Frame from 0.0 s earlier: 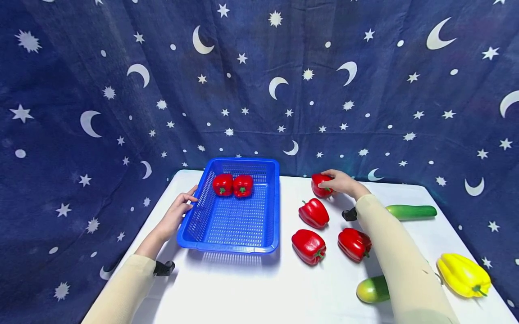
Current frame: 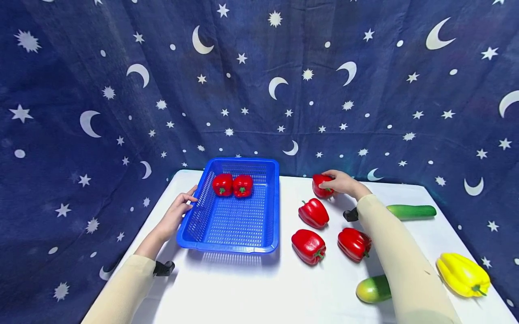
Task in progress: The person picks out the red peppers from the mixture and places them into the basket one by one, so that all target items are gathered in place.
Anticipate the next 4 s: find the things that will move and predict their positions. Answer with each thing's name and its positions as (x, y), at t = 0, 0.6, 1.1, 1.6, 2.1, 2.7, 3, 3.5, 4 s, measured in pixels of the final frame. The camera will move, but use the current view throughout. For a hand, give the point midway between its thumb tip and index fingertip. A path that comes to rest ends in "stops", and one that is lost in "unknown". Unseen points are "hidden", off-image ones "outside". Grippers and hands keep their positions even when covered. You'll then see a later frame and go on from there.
red bell pepper: (323, 186) (336, 199) (336, 199) (335, 198) (334, 200) (334, 199) (335, 190) (322, 178) (290, 177)
right hand: (324, 181) (337, 193) (343, 194) (340, 196) (338, 196) (335, 196) (337, 188) (324, 175) (291, 174)

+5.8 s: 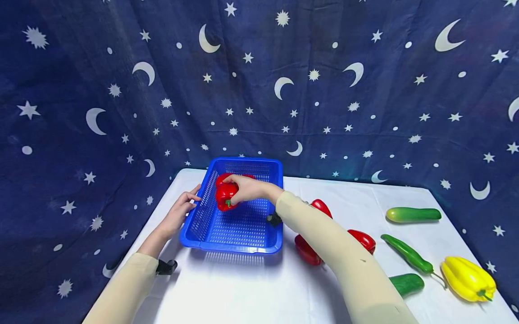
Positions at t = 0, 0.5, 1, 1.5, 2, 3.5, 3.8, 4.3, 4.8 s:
red bell pepper: (227, 196) (225, 204) (223, 207) stops
right hand: (229, 194) (225, 202) (223, 203) (227, 204) (226, 203) (282, 185) (298, 189) (316, 197) (336, 213)

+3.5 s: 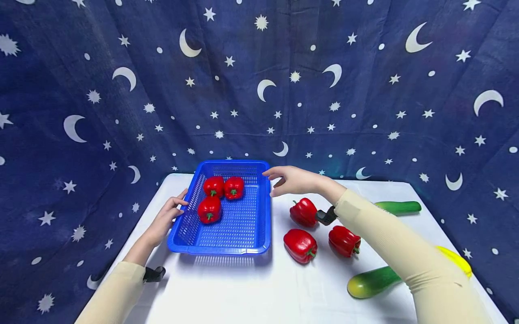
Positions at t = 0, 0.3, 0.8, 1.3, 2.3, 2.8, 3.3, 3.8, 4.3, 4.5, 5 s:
right hand: (268, 186) (283, 189) (301, 196) (321, 210) (336, 231) (343, 236) stops

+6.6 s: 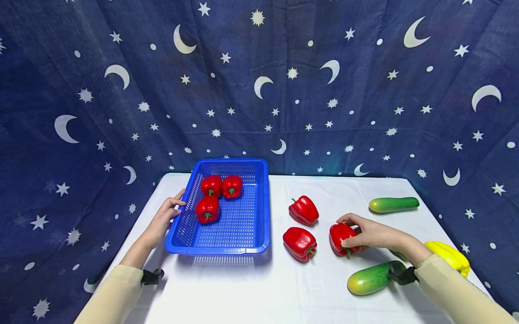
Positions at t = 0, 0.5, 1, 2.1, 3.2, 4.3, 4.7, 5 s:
red bell pepper: (343, 239) (344, 239) (343, 240) (344, 240) (344, 240) (344, 240) (345, 224) (333, 207)
right hand: (343, 235) (347, 238) (346, 239) (346, 237) (345, 234) (345, 235) (347, 219) (335, 201)

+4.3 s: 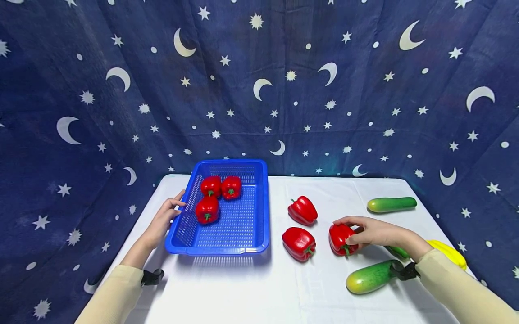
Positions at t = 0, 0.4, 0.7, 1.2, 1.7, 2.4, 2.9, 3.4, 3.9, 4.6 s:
red bell pepper: (343, 239) (343, 223) (332, 206) (297, 187) (266, 176) (234, 175) (227, 184) (228, 196) (228, 207) (228, 209)
right hand: (343, 235) (345, 218) (334, 201) (301, 180) (270, 169) (237, 168) (226, 178) (226, 191) (225, 202) (227, 204)

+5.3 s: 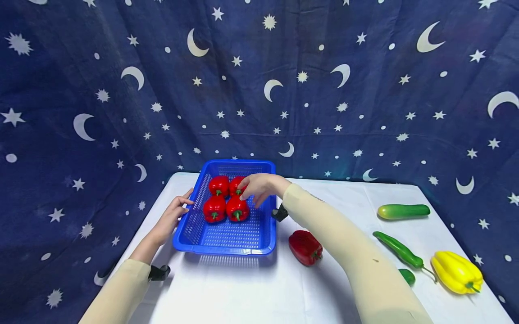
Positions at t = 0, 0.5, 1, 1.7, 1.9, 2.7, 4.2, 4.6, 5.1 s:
right hand: (240, 195) (254, 188) (283, 189) (312, 200) (319, 202) (313, 212) stops

